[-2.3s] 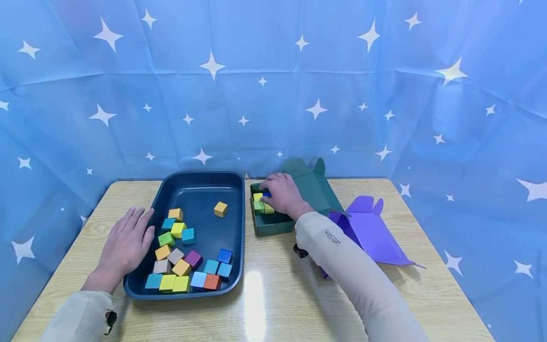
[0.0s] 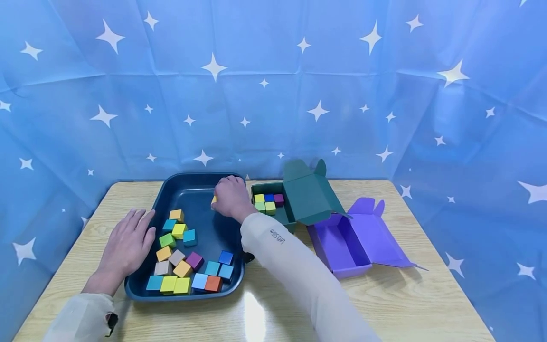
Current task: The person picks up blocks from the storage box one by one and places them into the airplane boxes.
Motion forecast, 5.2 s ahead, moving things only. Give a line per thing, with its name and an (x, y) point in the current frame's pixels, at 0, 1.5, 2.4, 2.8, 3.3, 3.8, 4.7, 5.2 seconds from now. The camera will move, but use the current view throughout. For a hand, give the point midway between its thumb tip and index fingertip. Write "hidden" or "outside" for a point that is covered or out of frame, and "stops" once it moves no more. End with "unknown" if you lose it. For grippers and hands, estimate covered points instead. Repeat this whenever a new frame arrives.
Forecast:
orange block: (215, 201) (280, 201) (280, 205) (279, 206) hidden hidden (281, 209) (281, 209)
right hand: (221, 202) (283, 203) (283, 207) (283, 209) (278, 203) (260, 200) (192, 222) (193, 234)

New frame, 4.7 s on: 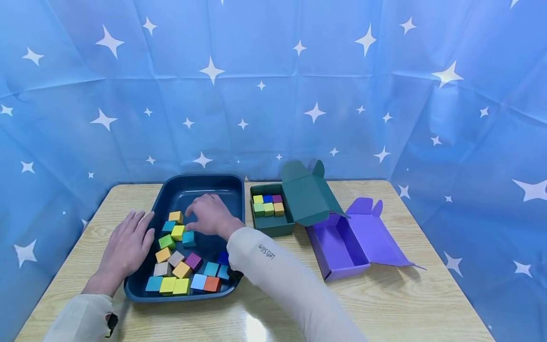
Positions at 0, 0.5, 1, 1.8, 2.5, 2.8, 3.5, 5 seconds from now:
teal block: (188, 238) (188, 238) (188, 238) (205, 222) (257, 199) (265, 207) (260, 216) hidden
right hand: (191, 224) (192, 235) (192, 238) (211, 222) (262, 199) (269, 206) (265, 215) (259, 208)

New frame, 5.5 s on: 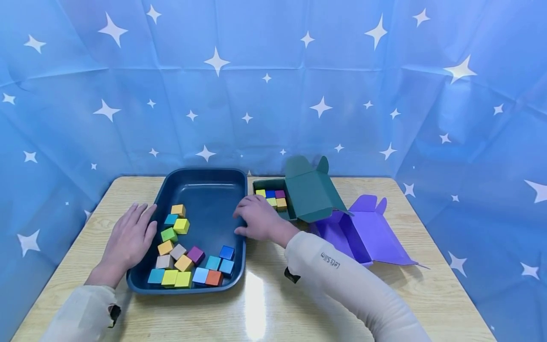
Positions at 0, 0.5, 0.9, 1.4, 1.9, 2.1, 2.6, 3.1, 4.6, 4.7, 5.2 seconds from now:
dark blue block: (227, 253) (226, 252) (224, 251) (223, 249) (223, 249) (222, 248) (221, 229) (248, 205) (270, 210) stops
right hand: (241, 224) (230, 251) (227, 253) (228, 248) (228, 250) (228, 249) (225, 230) (252, 205) (276, 211) (276, 211) (265, 202)

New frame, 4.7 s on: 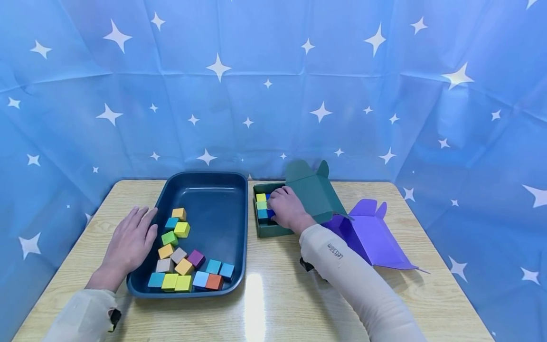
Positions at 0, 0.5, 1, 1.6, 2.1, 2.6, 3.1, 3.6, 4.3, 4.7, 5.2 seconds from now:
teal block: (227, 271) (227, 271) (227, 271) (225, 270) (225, 270) (225, 269) (227, 246) (249, 214) (280, 207) (283, 211) (282, 215)
right hand: (276, 215) (265, 206) (234, 238) (231, 271) (234, 276) (235, 273) (234, 248) (256, 216) (284, 207) (292, 212) (292, 213)

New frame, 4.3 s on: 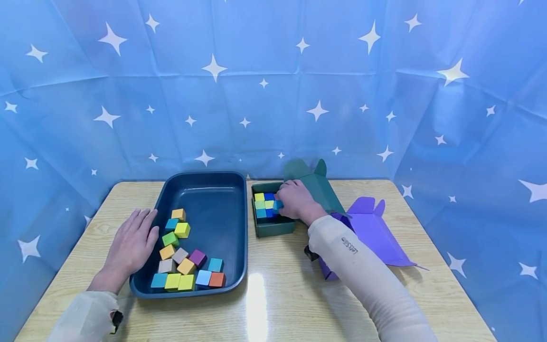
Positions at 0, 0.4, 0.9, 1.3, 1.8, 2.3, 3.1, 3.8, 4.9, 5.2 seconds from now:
left hand: (163, 219) (162, 219) (162, 219) (162, 219) (156, 228) (153, 240) (156, 242) (157, 249) (159, 256) (159, 258)
right hand: (283, 206) (291, 211) (290, 212) (290, 213) (282, 210) (280, 212) (240, 230) (222, 259) unknown

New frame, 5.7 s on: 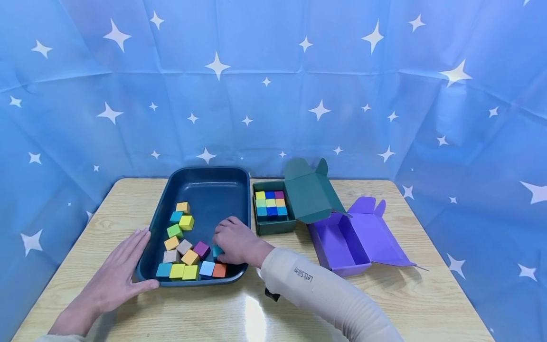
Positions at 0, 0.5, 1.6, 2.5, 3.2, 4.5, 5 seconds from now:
teal block: (218, 251) (222, 228) (269, 209) (263, 215) stops
right hand: (221, 254) (227, 231) (272, 210) (266, 217) (268, 219) (213, 251) (206, 249)

